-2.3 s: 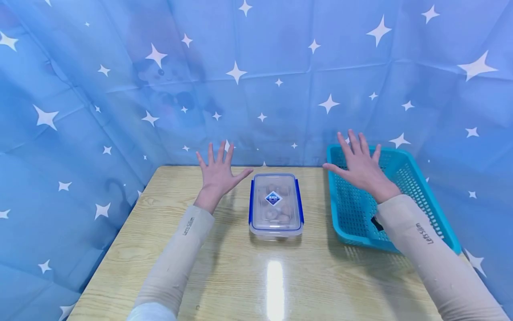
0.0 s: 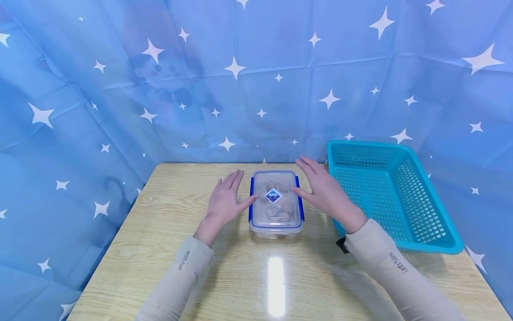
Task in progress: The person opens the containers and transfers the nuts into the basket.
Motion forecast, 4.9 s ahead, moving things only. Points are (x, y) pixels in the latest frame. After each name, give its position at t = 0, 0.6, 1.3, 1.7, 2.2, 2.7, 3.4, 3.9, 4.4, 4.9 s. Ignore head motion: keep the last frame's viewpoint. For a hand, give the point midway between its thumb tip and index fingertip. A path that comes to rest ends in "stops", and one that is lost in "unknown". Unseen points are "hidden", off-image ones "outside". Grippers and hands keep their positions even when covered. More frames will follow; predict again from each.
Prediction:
left hand: (256, 183) (261, 193) (264, 206) stops
right hand: (301, 175) (289, 183) (294, 189) (300, 191) (304, 193) stops

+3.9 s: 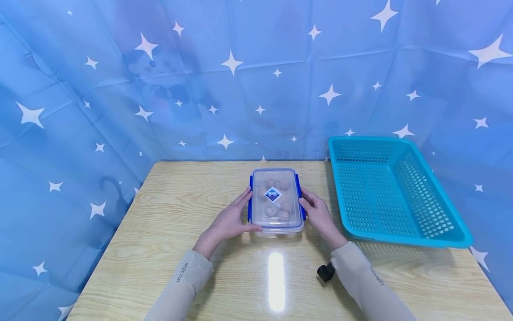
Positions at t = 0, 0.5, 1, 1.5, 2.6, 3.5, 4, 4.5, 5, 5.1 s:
right hand: (308, 192) (308, 191) (308, 191) (313, 195) (300, 201) (297, 207) (297, 208) unknown

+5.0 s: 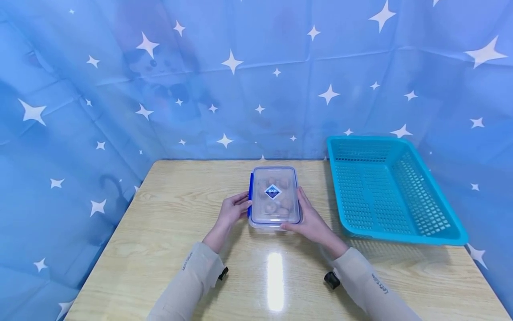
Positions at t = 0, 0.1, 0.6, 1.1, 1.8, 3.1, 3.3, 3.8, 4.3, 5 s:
clear plastic lid with blue seal: (275, 195) (275, 195) (275, 195) (275, 195) (274, 195) (274, 194) (274, 194) (273, 188) (271, 181) (270, 173)
left hand: (256, 197) (255, 198) (252, 200) (256, 194) (258, 201) (258, 199) (258, 199) (256, 195) (252, 186) (251, 180)

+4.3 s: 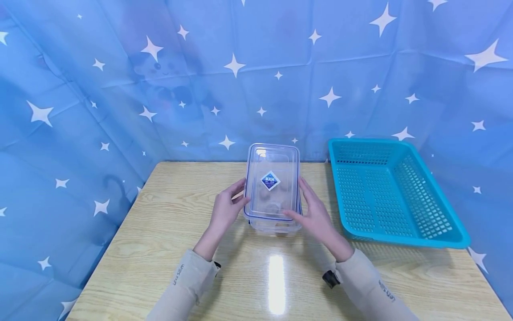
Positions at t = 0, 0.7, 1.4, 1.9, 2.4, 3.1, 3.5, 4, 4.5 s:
clear plastic lid with blue seal: (273, 182) (271, 174) (272, 171) (277, 177) (275, 178) (274, 175) (273, 175) (268, 176) (262, 177)
left hand: (253, 188) (253, 181) (250, 177) (251, 177) (253, 178) (252, 180) (253, 183) (250, 187) (242, 186)
right hand: (298, 193) (300, 186) (309, 178) (310, 178) (312, 181) (309, 182) (307, 184) (301, 187) (293, 190)

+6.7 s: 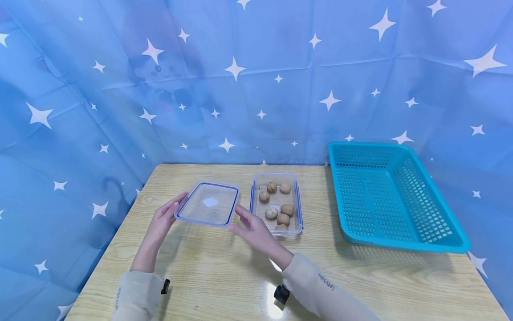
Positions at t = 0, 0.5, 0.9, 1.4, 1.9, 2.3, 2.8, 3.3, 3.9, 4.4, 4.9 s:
clear plastic lid with blue seal: (208, 204) (208, 215) stops
left hand: (187, 197) (189, 209) (191, 213) (192, 215) (192, 207) (199, 201) (211, 196) (227, 200) (250, 207) (262, 214) (263, 214)
right hand: (239, 216) (237, 224) (233, 226) (230, 224) (232, 217) (241, 205) (257, 197) (268, 197) (272, 200) (270, 208) (268, 215)

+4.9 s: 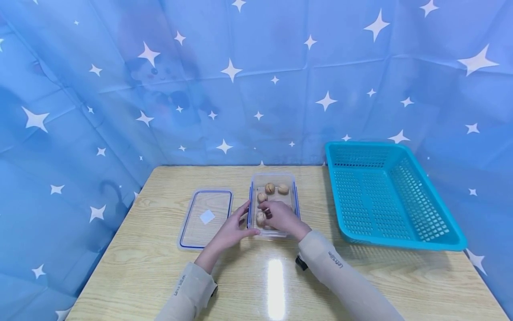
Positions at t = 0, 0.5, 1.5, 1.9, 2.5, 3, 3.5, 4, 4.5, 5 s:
pale walnut: (261, 218) (258, 217) (257, 216) (260, 210) (273, 183) (309, 155) (342, 153) (348, 169) (350, 187) (348, 188)
right hand: (266, 216) (263, 218) (264, 215) (266, 209) (280, 182) (317, 154) (350, 151) (357, 168) (357, 185) (361, 176)

